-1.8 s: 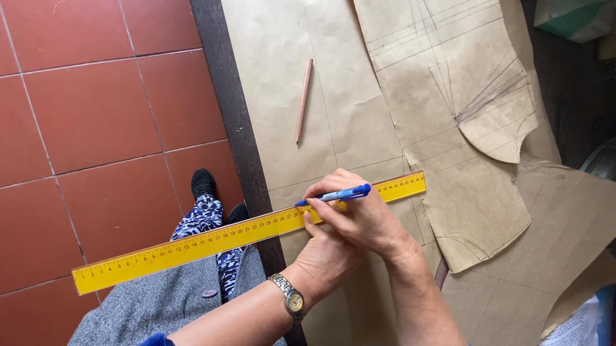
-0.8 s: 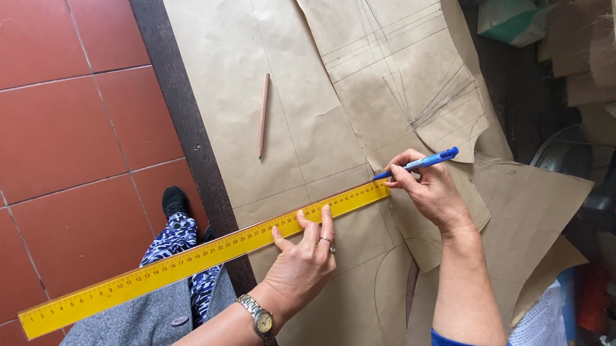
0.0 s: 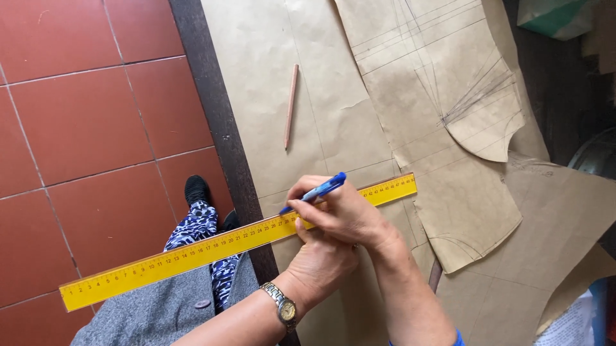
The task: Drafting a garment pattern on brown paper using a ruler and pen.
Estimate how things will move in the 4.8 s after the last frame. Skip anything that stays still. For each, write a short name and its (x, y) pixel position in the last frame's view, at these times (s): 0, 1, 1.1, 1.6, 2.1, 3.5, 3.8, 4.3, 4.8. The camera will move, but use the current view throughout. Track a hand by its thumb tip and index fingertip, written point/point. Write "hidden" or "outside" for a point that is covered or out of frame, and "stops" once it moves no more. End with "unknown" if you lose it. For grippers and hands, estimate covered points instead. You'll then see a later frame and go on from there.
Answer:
yellow ruler: (252, 236) (261, 242) (278, 240) (268, 265) (324, 246) (297, 263) (298, 259) (286, 243) (286, 240)
blue pen: (314, 193) (414, 211) (413, 219) (371, 313) outside outside outside outside outside
brown wooden pencil: (291, 107) (291, 107) (291, 107) (291, 107) (291, 107) (341, 50) (328, 64) stops
left hand: (329, 245)/(334, 235) (314, 253)/(330, 238) (283, 254)/(304, 229) (157, 245)/(196, 225) (271, 156)/(318, 145) (303, 84)/(324, 81) (238, 116)/(269, 114) (228, 94)/(253, 101) (234, 98)/(257, 106)
right hand: (292, 205)/(291, 207) (400, 205)/(392, 189) (395, 213)/(392, 198) (327, 315)/(357, 275) (335, 325)/(369, 315) (308, 337)/(334, 330) (296, 336)/(318, 327) (288, 322)/(313, 317) (291, 324)/(316, 322)

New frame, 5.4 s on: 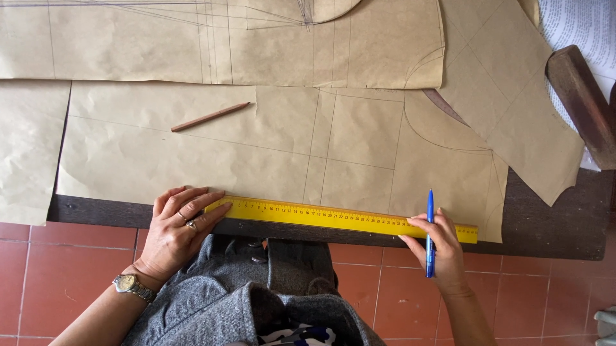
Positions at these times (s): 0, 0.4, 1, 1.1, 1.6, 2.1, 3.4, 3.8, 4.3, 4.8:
yellow ruler: (340, 220) (340, 221) (344, 219) (341, 218) (330, 218) (333, 217) (391, 143) (375, 135) (369, 122) (370, 115)
blue pen: (430, 233) (430, 233) (393, 197) (332, 177) (180, 169) (190, 158) (427, 148) (411, 144) (411, 144) (414, 140)
brown wooden pencil: (211, 116) (211, 116) (211, 116) (211, 116) (211, 116) (211, 116) (174, 126) (162, 130) stops
long brown paper pattern piece with dart lines: (178, 29) (178, 29) (178, 29) (178, 29) (178, 29) (178, 29) (178, 29) outside outside outside
left hand: (215, 216)/(229, 204) (215, 216)/(229, 204) (222, 232)/(230, 203) (227, 235)/(231, 204) (252, 235)/(232, 200) (247, 232)/(232, 201) (176, 129)/(168, 115) (196, 77)/(204, 48) (249, 129)/(248, 96) (262, 134)/(258, 91)
right hand: (401, 237)/(410, 221) (401, 237)/(410, 221) (367, 193)/(359, 178) (310, 186)/(297, 174) (176, 192)/(186, 188) (184, 175)/(198, 181) (403, 157)/(405, 131) (388, 149)/(391, 126) (386, 143)/(395, 121) (389, 135)/(402, 119)

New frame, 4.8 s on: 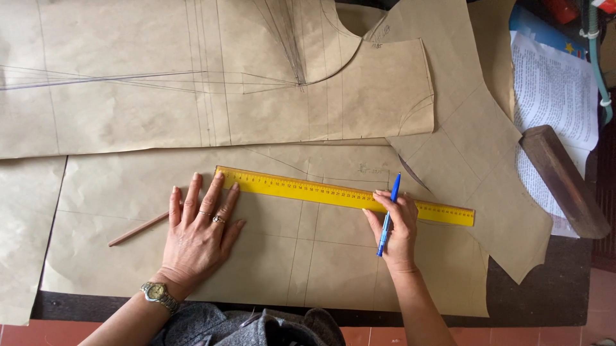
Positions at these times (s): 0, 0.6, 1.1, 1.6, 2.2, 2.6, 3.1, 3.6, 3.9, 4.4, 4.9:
yellow ruler: (345, 197) (344, 191) (344, 186) (344, 187) (344, 187) (345, 187) (344, 186) (332, 189) (323, 190) (327, 188) (338, 208)
blue pen: (389, 214) (388, 212) (388, 210) (388, 212) (387, 213) (387, 212) (397, 213) (214, 129) (176, 135) (201, 112) (412, 187)
left hand: (242, 222)/(237, 185) (246, 219)/(237, 179) (245, 216)/(239, 178) (244, 217)/(237, 179) (244, 217)/(238, 178) (244, 217)/(237, 178) (244, 217)/(237, 179) (245, 210)/(226, 175) (242, 209)/(222, 174) (245, 202)/(232, 179) (270, 197)/(261, 189)
right hand: (365, 208)/(376, 196) (369, 205)/(376, 193) (370, 203)/(376, 192) (369, 206)/(377, 193) (369, 206)/(377, 193) (370, 205)/(377, 193) (383, 202)/(384, 192) (194, 144)/(199, 150) (166, 155)/(187, 157) (185, 136)/(190, 139) (389, 174)/(383, 161)

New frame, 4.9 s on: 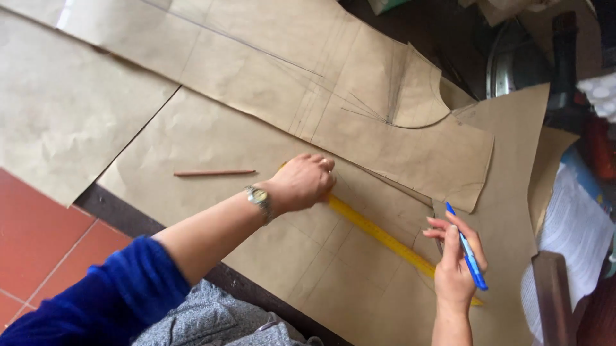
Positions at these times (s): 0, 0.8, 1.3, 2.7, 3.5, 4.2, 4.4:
yellow ruler: (380, 235) (233, 265) (231, 240) (222, 248) (220, 250) stops
blue pen: (466, 246) (311, 196) (311, 173) (315, 160) stops
left hand: (325, 199)/(320, 190) (173, 330)/outside (157, 323)/(153, 338) (205, 284)/(200, 270) (204, 283)/(198, 270) (208, 282)/(196, 261) (208, 281)/(196, 263)
right hand: (451, 227)/(447, 215) (295, 196)/(285, 191) (296, 175)/(288, 165) (297, 164)/(295, 154) stops

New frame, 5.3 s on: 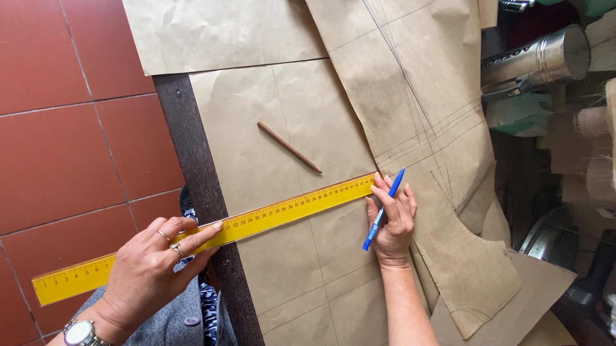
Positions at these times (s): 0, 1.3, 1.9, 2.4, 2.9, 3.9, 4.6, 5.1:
blue pen: (383, 210) (383, 209) (383, 208) (383, 210) (383, 210) (263, 202) (407, 158) (421, 159)
left hand: (211, 250)/(219, 223) (211, 248)/(216, 224) (212, 247)/(217, 223) (229, 244)/(236, 235) (326, 234)/(332, 217) (319, 235)/(325, 224) (323, 228)/(331, 209) (325, 228)/(333, 208)
right hand: (368, 199)/(373, 190) (368, 198)/(371, 193) (368, 197)/(371, 193) (370, 198)/(371, 193) (371, 197)/(370, 192) (237, 213)/(230, 209) (383, 161)/(380, 168) (401, 158)/(399, 165)

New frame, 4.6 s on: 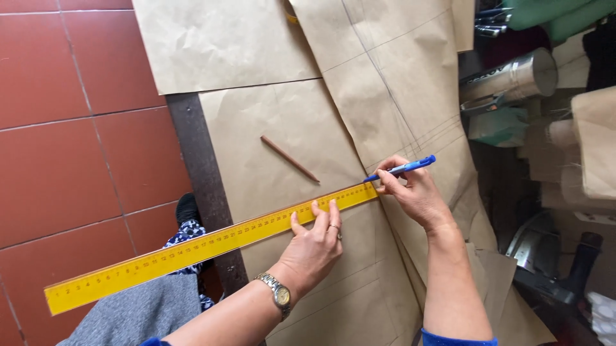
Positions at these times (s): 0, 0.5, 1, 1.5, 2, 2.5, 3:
yellow ruler: (245, 233) (250, 230) (267, 235) (261, 218) outside outside outside
blue pen: (400, 169) (413, 170) outside outside outside outside outside
left hand: (324, 236)/(331, 217) (326, 235)/(333, 217) (269, 254)/(284, 237) (162, 277)/(192, 231) (192, 341)/(239, 331) outside (283, 263)/(311, 262)
right hand: (378, 172)/(376, 179) (395, 169)/(393, 176) outside/(473, 335) outside outside outside outside

